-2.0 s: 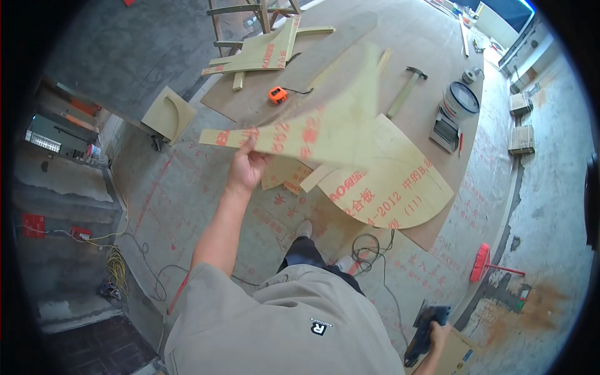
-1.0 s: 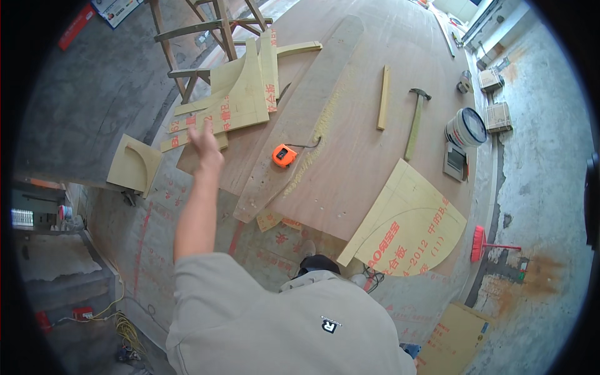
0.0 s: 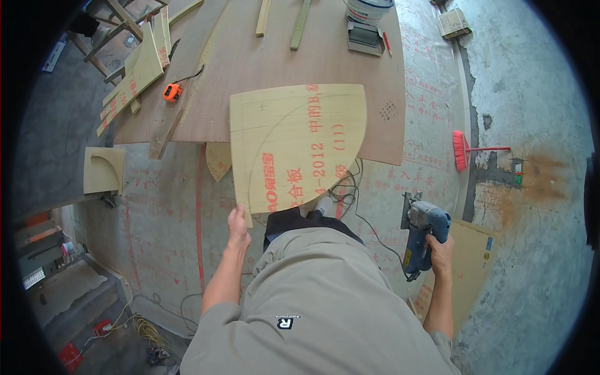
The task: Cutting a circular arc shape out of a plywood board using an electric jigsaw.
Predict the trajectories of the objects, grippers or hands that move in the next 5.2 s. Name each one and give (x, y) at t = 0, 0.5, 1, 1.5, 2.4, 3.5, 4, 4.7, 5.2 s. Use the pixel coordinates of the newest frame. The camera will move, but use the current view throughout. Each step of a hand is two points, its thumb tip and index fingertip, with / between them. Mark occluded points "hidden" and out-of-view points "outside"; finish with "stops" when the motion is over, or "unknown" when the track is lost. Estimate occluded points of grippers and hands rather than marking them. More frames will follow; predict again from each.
quarter-round plywood board with pencilled arc: (294, 143) (316, 120) (324, 121) (321, 129) (321, 137) (322, 138) (322, 137) (320, 134) (323, 138)
blue and silver electric jigsaw: (424, 231) (410, 214) (368, 211) (355, 208) (352, 212) (350, 209) (349, 208) (348, 208) (353, 209)
left hand: (241, 203)/(249, 201) (325, 199)/(326, 206) (280, 98)/(266, 81) (282, 97)/(265, 82) (282, 98)/(265, 82) (282, 99)/(266, 82) (283, 98)/(266, 82) (280, 89)/(278, 72) (290, 99)/(276, 80)
right hand: (429, 234)/(431, 233) (421, 231)/(423, 223) (380, 236)/(384, 223) (363, 234)/(366, 222) (360, 239)/(365, 227) (356, 235)/(361, 224) (354, 232)/(360, 224) (355, 233)/(360, 225) (361, 232)/(366, 226)

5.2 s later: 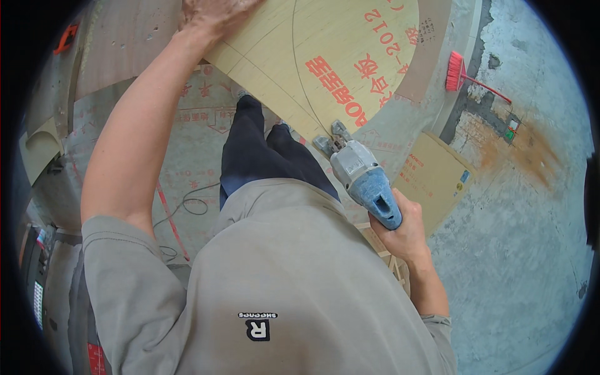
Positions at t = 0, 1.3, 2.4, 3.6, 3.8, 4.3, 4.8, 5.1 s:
quarter-round plywood board with pencilled arc: (317, 52) (316, 54) (314, 32) (313, 52) (310, 52) (311, 53) (312, 54) hidden

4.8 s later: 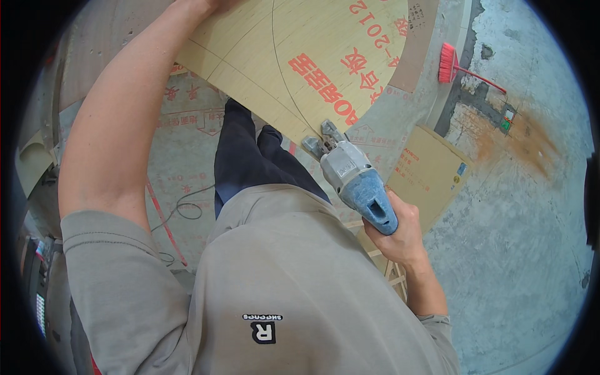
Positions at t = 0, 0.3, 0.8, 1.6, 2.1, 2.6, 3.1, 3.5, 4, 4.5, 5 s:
blue and silver electric jigsaw: (356, 181) (352, 178) (348, 174) (345, 172) (344, 169) (343, 167) (344, 167) (349, 177) stops
right hand: (367, 222)/(374, 208) (362, 220)/(370, 206) (359, 216)/(366, 205) (356, 216)/(361, 202) (355, 214)/(360, 200) (354, 213)/(358, 196) (354, 212)/(359, 198) (360, 220)/(367, 207) (361, 221)/(368, 206) (360, 221)/(368, 206) (358, 215)/(364, 205)

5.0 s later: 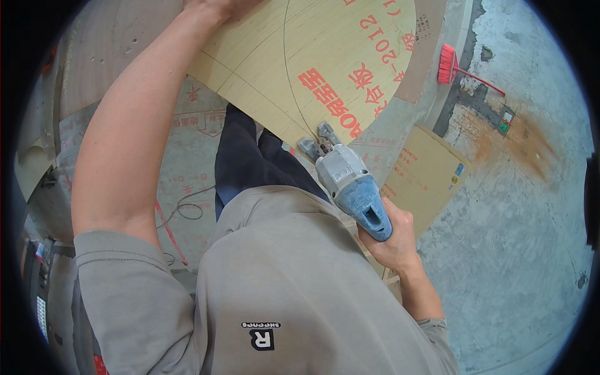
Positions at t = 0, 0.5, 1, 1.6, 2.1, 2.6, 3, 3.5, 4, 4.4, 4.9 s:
quarter-round plywood board with pencilled arc: (305, 61) (305, 61) (305, 61) (306, 60) (300, 58) (292, 62) stops
blue and silver electric jigsaw: (352, 185) (350, 182) (348, 180) (346, 177) (344, 176) (350, 179) (350, 177) (350, 177) (348, 175) stops
right hand: (361, 224)/(367, 215) (360, 224)/(366, 214) (359, 222)/(363, 209) (355, 221)/(360, 208) (353, 219)/(359, 208) (360, 219)/(369, 208) (359, 220)/(368, 207) (358, 220)/(366, 206) stops

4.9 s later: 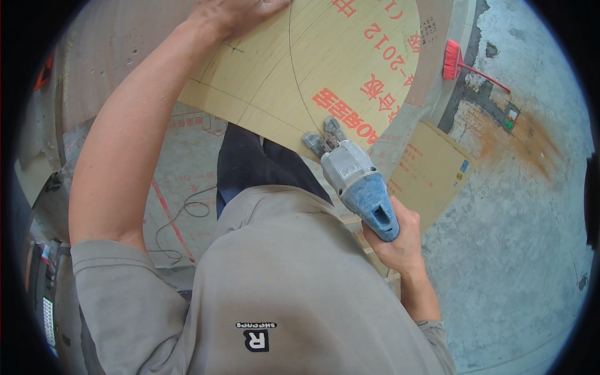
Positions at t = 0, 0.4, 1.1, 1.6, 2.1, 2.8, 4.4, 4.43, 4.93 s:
blue and silver electric jigsaw: (358, 183) (357, 181) (356, 180) (354, 178) (355, 181) (357, 180) (353, 176) stops
right hand: (367, 224)/(374, 213) (366, 223)/(373, 214) (365, 222)/(370, 211) (364, 222)/(368, 206) (365, 222)/(371, 213) (366, 219)/(375, 212) (362, 217)/(367, 204) stops

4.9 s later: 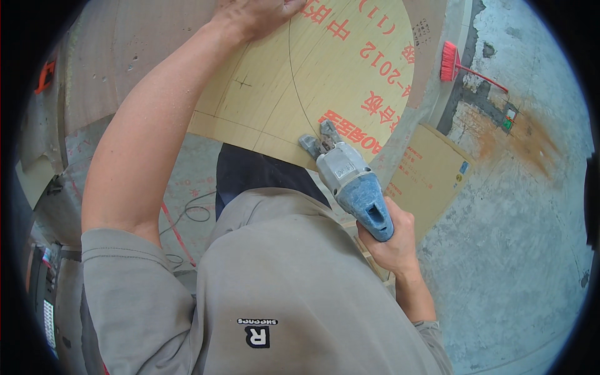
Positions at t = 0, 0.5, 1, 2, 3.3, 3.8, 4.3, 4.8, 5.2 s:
blue and silver electric jigsaw: (352, 185) (351, 183) (350, 180) (347, 175) (347, 178) (345, 176) (344, 174) stops
right hand: (362, 224)/(368, 214) (359, 222)/(366, 215) (357, 220)/(363, 210) (353, 219)/(362, 207) (354, 216)/(363, 208) (352, 215)/(361, 207) (348, 212)/(357, 204) stops

